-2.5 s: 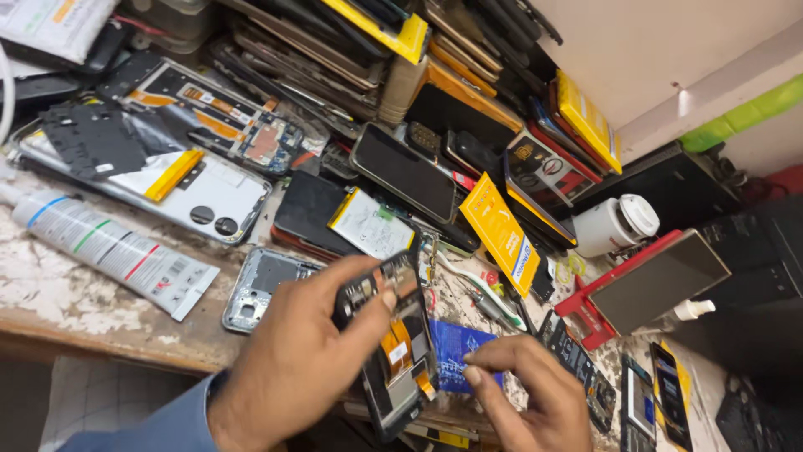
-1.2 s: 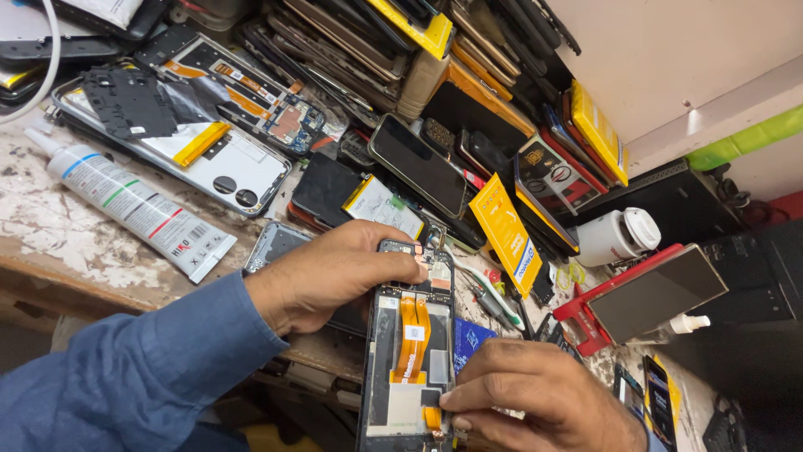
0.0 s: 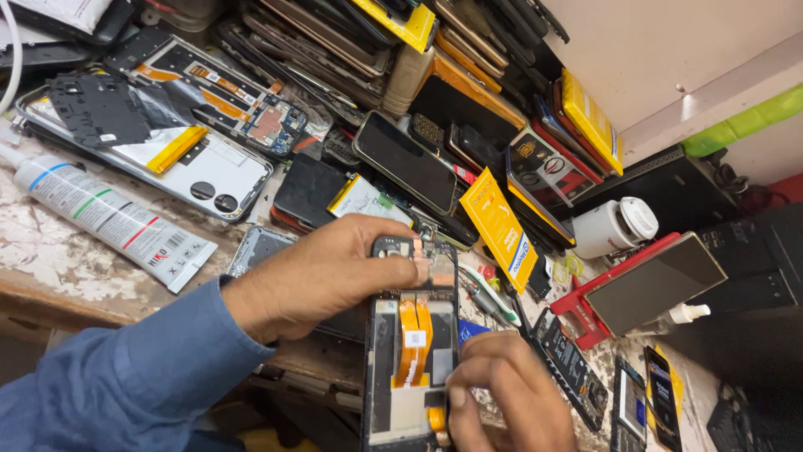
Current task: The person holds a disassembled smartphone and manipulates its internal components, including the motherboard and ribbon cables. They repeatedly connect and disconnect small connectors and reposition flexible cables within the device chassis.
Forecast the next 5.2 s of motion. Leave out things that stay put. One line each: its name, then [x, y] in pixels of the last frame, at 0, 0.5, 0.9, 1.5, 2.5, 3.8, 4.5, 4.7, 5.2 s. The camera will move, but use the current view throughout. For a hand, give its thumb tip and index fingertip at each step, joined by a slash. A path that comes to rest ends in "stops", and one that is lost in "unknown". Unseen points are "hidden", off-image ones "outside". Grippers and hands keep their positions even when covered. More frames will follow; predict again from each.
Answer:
disassembled black smartphone with orange ribbon cables: [412, 349] [412, 382] [404, 370] [408, 362] [409, 358] [403, 373] [404, 386] [404, 389] [398, 362]
left hand: [428, 288]/[437, 287] [428, 330]/[438, 320] [418, 313]/[434, 311] [422, 308]/[420, 309] [424, 308]/[423, 313] [415, 319]/[430, 303] [410, 336]/[428, 319] [412, 336]/[432, 320] [400, 262]/[413, 256]
right hand: [460, 380]/[463, 374] [553, 341]/[554, 333] [495, 300]/[493, 289] [440, 355]/[456, 339] [437, 359]/[454, 350] [428, 383]/[444, 377] [446, 443]/[447, 426] [453, 442]/[455, 427] [464, 426]/[470, 421]

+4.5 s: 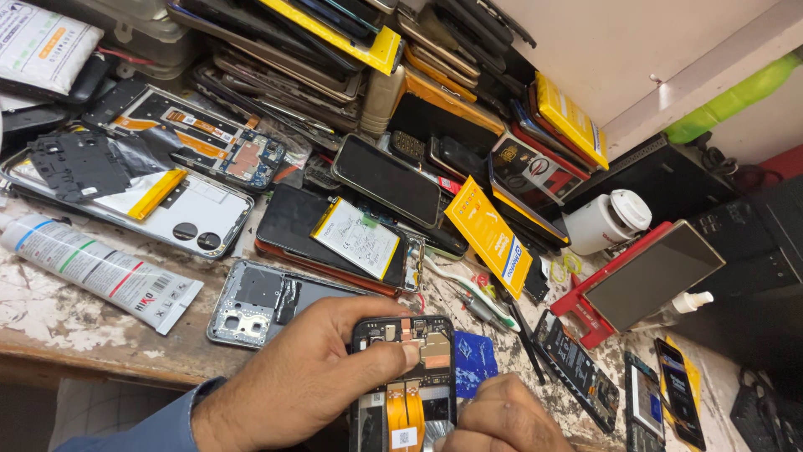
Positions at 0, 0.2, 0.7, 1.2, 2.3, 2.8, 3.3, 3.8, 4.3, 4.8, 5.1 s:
disassembled black smartphone with orange ribbon cables: [404, 404] [404, 407] [393, 381] [349, 353] [329, 376] [332, 386] [349, 383] [363, 381] [369, 395] [371, 405] [370, 406]
left hand: [405, 353]/[424, 334] [407, 353]/[428, 334] [386, 281]/[401, 273] [331, 284]/[352, 287] [326, 310]/[339, 294] [331, 319]/[345, 303] [349, 320]/[368, 309] [362, 321]/[381, 313] [373, 355]/[385, 325] [380, 362]/[399, 340] [379, 352]/[396, 345]
right hand: outside/[454, 441] outside/[464, 440] [474, 439]/[480, 432] [537, 371]/[549, 358] outside/[402, 411] outside/[395, 421] [436, 406]/[427, 369] [438, 399]/[425, 369] [418, 383]/[422, 349] [422, 380]/[422, 360] [419, 385]/[423, 356]

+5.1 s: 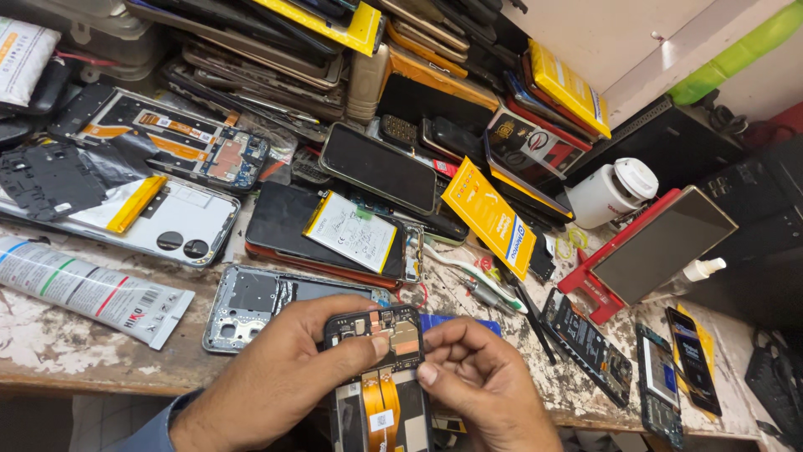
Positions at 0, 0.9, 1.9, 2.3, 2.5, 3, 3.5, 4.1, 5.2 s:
disassembled black smartphone with orange ribbon cables: [379, 395] [377, 392] [373, 386] [372, 386] [369, 384] [343, 371] [406, 429] [395, 447] outside
left hand: [383, 343]/[401, 334] [375, 328]/[394, 327] [363, 309]/[388, 303] [364, 312]/[387, 307] [360, 309]/[384, 301] [285, 331]/[285, 303] [331, 443]/[337, 415] outside/[373, 427] [364, 448]/[371, 396]
right hand: [427, 371]/[430, 341] [429, 393]/[440, 361] [445, 450]/[448, 424] [442, 442]/[448, 423] [444, 443]/[444, 426] [416, 446]/[436, 394] [439, 423]/[452, 392] [409, 432]/[425, 402] [392, 439]/[410, 409]

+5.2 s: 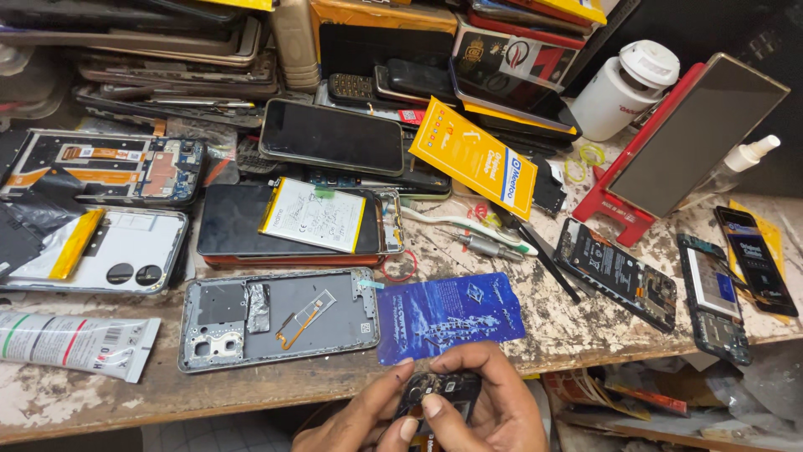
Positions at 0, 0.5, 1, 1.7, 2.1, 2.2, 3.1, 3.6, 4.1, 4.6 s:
left hand: [404, 412]/[400, 363] [404, 413]/[399, 367] [406, 405]/[396, 366] [421, 410]/[411, 363] [414, 401]/[405, 365] [414, 400]/[406, 364] [416, 403]/[404, 366] [405, 397]/[395, 360] [410, 426]/[403, 377] [418, 422]/[417, 370]
right hand: [430, 399]/[443, 367] [425, 398]/[433, 368] [435, 403]/[431, 369] [440, 390]/[441, 368] [437, 390]/[440, 367] [437, 390]/[440, 363] [439, 393]/[437, 367] [425, 387]/[426, 355] [426, 423]/[438, 387] [423, 419]/[440, 384]

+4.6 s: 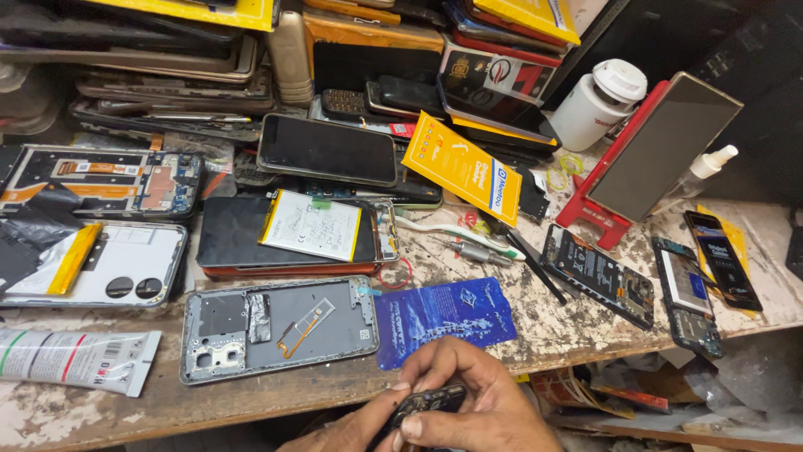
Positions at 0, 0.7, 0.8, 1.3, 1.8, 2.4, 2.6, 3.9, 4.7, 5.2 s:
disassembled black smartphone with orange ribbon cables: [417, 414] [429, 395] [430, 393] [421, 427] [425, 415] [427, 412] [428, 411] [419, 408] [423, 397] [423, 397]
left hand: [410, 431]/[407, 379] [377, 382]/[403, 343] [375, 385]/[405, 360] outside/[392, 403] [365, 449]/[382, 412] [379, 422]/[385, 403] [382, 416]/[389, 393] [387, 386]/[390, 370] [403, 376]/[403, 361] [403, 376]/[405, 360]
right hand: [415, 427]/[431, 392] [439, 374]/[440, 339] [440, 372]/[441, 337] [444, 365]/[446, 327] [436, 375]/[443, 336] [434, 386]/[440, 347] [435, 385]/[440, 348] [417, 386]/[429, 353] [428, 371]/[427, 358] [426, 370]/[430, 352]

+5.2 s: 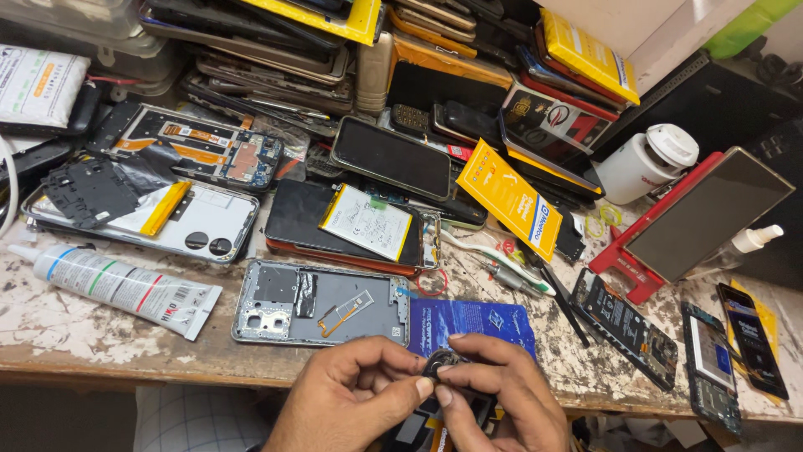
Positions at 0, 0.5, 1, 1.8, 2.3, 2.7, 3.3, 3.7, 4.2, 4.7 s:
disassembled black smartphone with orange ribbon cables: [437, 414] [414, 415] [410, 409] [428, 398] [434, 394] [439, 399] [446, 389] [443, 384] [441, 385] [436, 385]
left hand: [420, 389]/[424, 374] [421, 377]/[420, 372] [412, 361]/[409, 358] [423, 356]/[418, 354] [419, 364]/[417, 357] [425, 371]/[423, 358] [421, 370]/[424, 353] [418, 366]/[423, 349] stops
right hand: [444, 388]/[452, 371] [460, 389]/[452, 349] [448, 369]/[463, 341] [452, 370]/[447, 356] [450, 368]/[463, 357] [452, 369]/[464, 357] [436, 392]/[460, 403] [440, 386]/[462, 360] [427, 387]/[442, 380] [421, 391]/[443, 381]

